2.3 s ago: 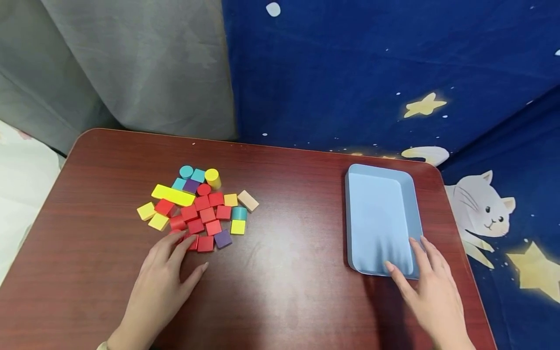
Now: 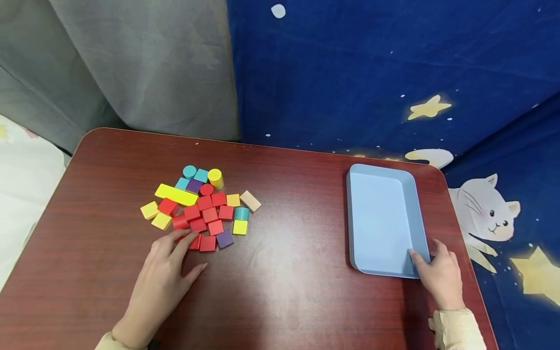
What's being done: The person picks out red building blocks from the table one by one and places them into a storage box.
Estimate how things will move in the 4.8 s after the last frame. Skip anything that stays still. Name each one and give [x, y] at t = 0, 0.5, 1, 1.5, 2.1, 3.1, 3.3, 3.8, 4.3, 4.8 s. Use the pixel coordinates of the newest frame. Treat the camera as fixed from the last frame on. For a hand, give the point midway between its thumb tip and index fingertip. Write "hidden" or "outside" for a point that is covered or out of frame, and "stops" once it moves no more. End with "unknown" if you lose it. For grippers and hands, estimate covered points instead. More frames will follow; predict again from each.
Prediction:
light blue plastic tray: [387, 221] [387, 221] [386, 221] [387, 221] [382, 220] [373, 227] [369, 229] [362, 233] [353, 237] [339, 250]
right hand: [422, 247] [422, 241] [417, 240] [419, 238] [414, 242] [405, 243] [403, 246] [398, 248] [389, 250] [375, 260]

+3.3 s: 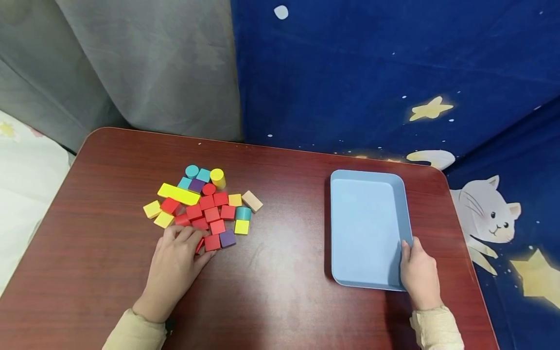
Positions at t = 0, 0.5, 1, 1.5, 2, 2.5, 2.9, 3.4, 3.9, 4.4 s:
light blue plastic tray: [370, 229] [363, 233] [354, 237] [340, 250] [333, 249] [327, 246] [322, 244] stops
left hand: [203, 249] [203, 249] [202, 249] [203, 248] [207, 249] [213, 248] stops
right hand: [404, 246] [399, 249] [390, 250] [376, 261] [368, 267] [362, 267] [357, 266] [353, 260] [352, 249] [353, 249]

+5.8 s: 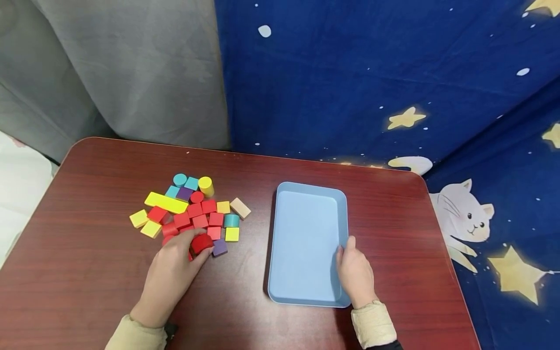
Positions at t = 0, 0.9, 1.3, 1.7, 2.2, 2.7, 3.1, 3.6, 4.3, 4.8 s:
red cube block: [202, 244] [247, 245] [267, 247] [280, 252] [298, 258] [299, 256] stops
left hand: [202, 244] [245, 247] [267, 249] [281, 255] [300, 261] [300, 258] [300, 254] stops

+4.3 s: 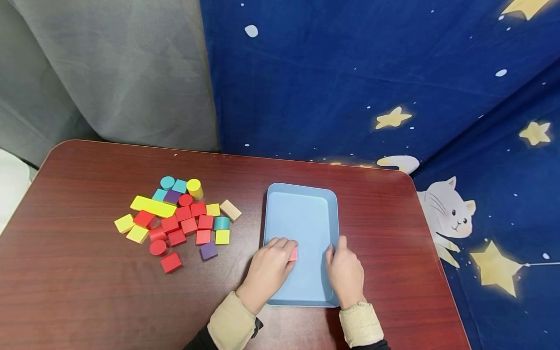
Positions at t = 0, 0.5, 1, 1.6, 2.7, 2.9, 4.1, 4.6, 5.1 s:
left hand: [290, 253] [290, 255] [291, 253] [291, 253] [249, 254] [241, 252] [195, 252] [184, 257] [179, 261]

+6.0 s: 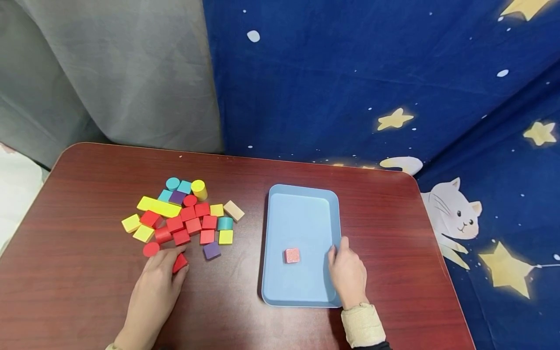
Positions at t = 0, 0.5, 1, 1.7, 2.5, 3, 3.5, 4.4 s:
red cube block: [179, 262] [183, 265] [193, 262] [211, 264] [234, 270] [244, 269] [249, 265] [270, 265]
purple cube block: [212, 251] [212, 251] [212, 251] [224, 253] [240, 250] stops
left hand: [180, 261] [185, 264] [193, 263] [211, 266] [233, 272] [244, 270] [250, 267] [270, 265]

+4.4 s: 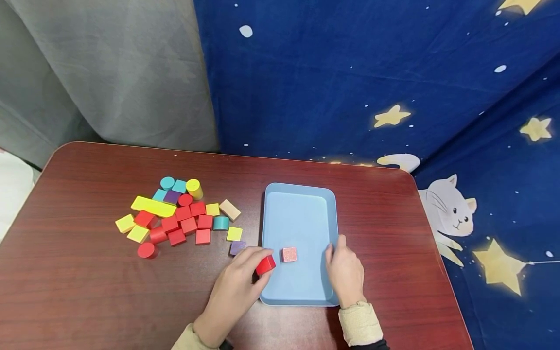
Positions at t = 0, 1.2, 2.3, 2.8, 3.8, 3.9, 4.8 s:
red cube block: [265, 265] [277, 271] [282, 278] stops
left hand: [266, 265] [277, 270] [276, 273] [282, 275] [282, 277] [283, 277] [287, 279]

